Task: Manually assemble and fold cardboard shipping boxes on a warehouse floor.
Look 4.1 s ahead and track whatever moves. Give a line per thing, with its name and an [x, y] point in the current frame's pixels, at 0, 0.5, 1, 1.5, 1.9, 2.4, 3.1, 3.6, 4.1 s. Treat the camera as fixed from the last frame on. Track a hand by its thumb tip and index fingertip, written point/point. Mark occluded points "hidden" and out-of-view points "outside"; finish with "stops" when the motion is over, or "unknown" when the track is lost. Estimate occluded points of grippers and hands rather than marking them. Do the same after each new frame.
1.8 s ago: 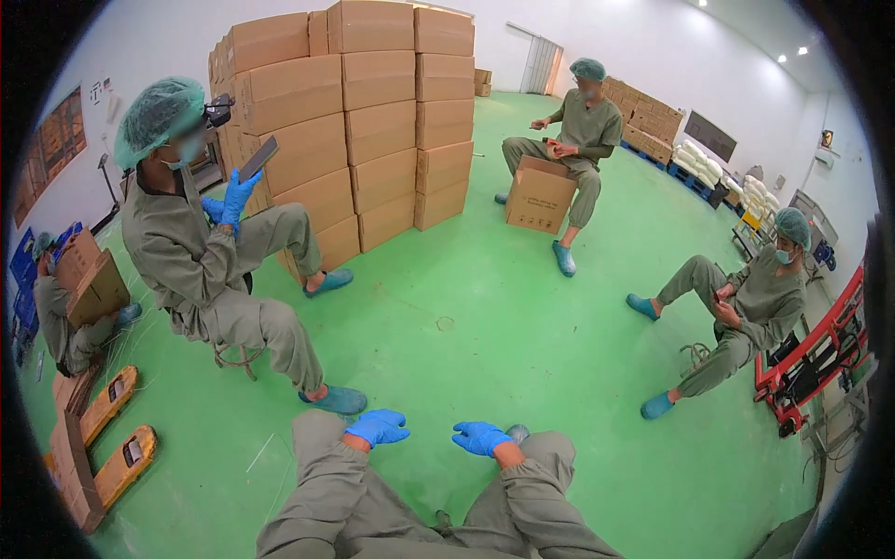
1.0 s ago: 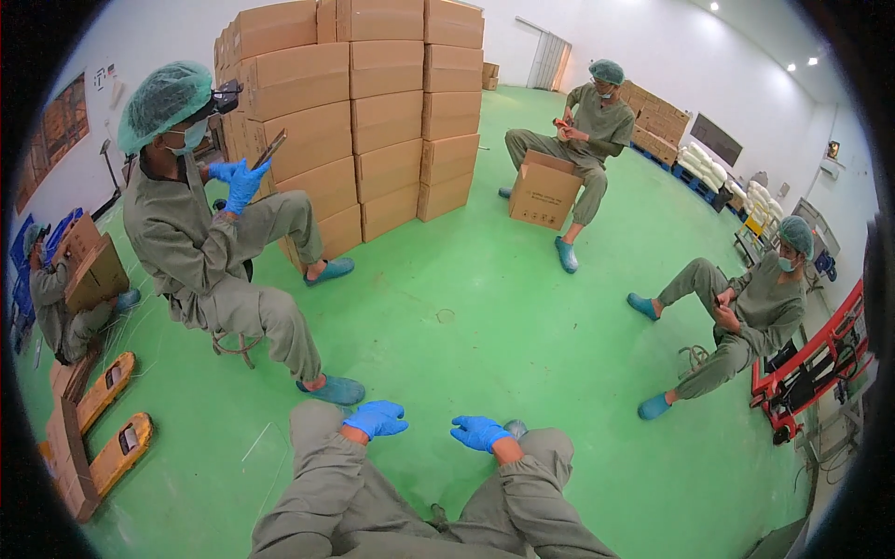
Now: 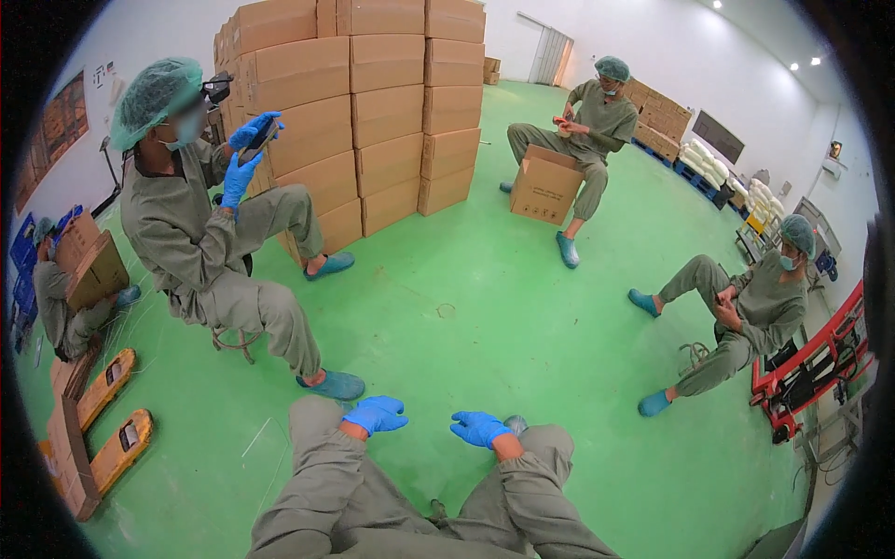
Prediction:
left hand: [407, 421]/[401, 412] [408, 422]/[402, 414] [408, 423]/[401, 415] [416, 419]/[409, 414] [419, 427]/[416, 422] stops

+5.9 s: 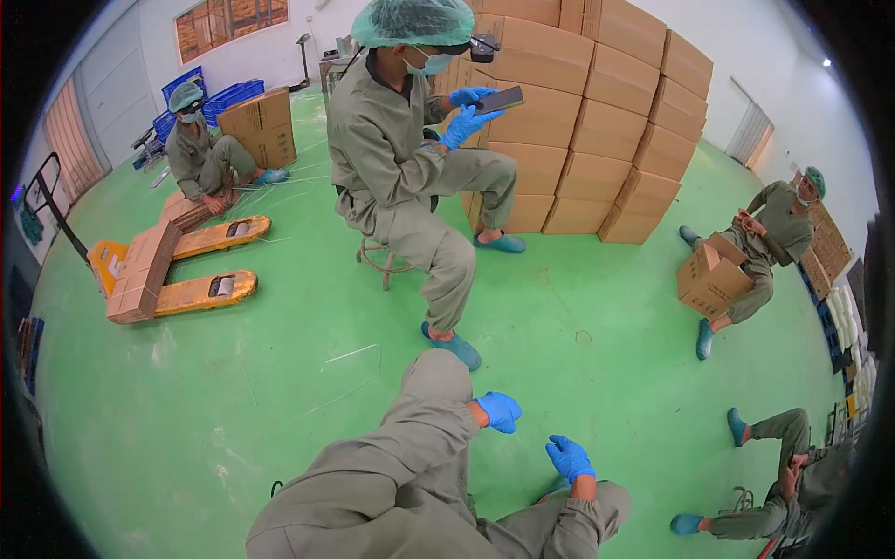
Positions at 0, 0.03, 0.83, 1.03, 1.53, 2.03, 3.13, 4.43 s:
left hand: [513, 429]/[508, 420] [513, 428]/[508, 420] [510, 426]/[508, 422] [510, 427]/[509, 421] [510, 428]/[509, 422] [511, 428]/[508, 421] [518, 429]/[514, 421] [258, 399]/[262, 390]

